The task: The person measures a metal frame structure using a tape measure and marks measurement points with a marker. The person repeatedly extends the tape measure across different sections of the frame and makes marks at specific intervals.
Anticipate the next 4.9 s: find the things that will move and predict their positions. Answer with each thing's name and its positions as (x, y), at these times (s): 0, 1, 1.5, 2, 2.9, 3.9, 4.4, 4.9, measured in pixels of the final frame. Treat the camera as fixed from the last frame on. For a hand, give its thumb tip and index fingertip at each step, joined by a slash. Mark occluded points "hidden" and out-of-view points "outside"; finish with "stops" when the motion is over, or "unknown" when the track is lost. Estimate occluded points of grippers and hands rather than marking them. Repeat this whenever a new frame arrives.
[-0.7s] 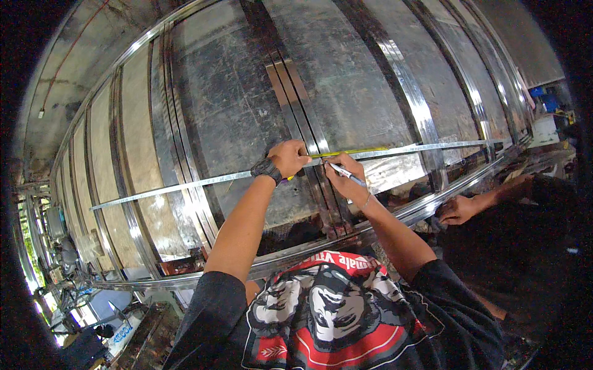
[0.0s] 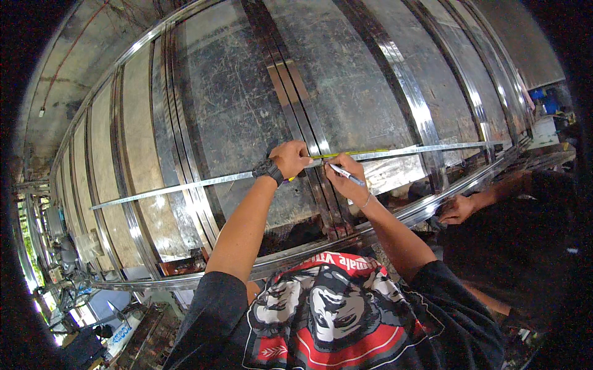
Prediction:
white marker pen: (346, 174) (352, 205) (346, 176) (343, 176) (348, 176) (342, 175) stops
right hand: (327, 168)/(332, 164) (334, 196)/(337, 192) (328, 169)/(332, 165) (328, 168)/(332, 165) stops

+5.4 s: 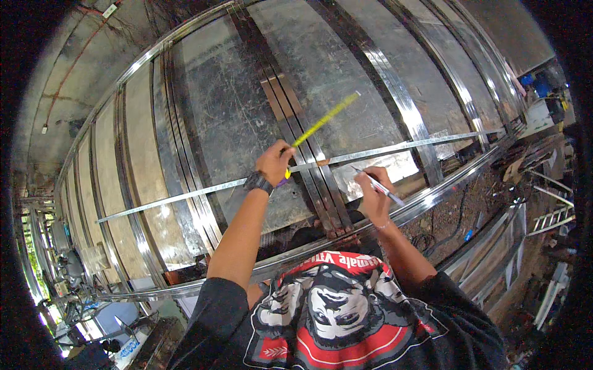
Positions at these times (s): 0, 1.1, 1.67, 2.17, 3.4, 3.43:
yellow and purple tape measure: (284, 173) (382, 259) (381, 259) (306, 283) (285, 282) (285, 281)
white marker pen: (380, 187) (414, 268) (428, 273) (367, 162) (352, 162) (354, 160)
left hand: (291, 151)/(287, 151) (368, 223)/(367, 223) (380, 244)/(382, 242) (303, 267)/(309, 268) (285, 267)/(290, 269) (285, 266)/(290, 268)
right hand: (362, 174)/(364, 173) (390, 273)/(396, 248) (409, 265)/(410, 246) (347, 164)/(352, 164) (333, 161)/(339, 163) (334, 159)/(339, 161)

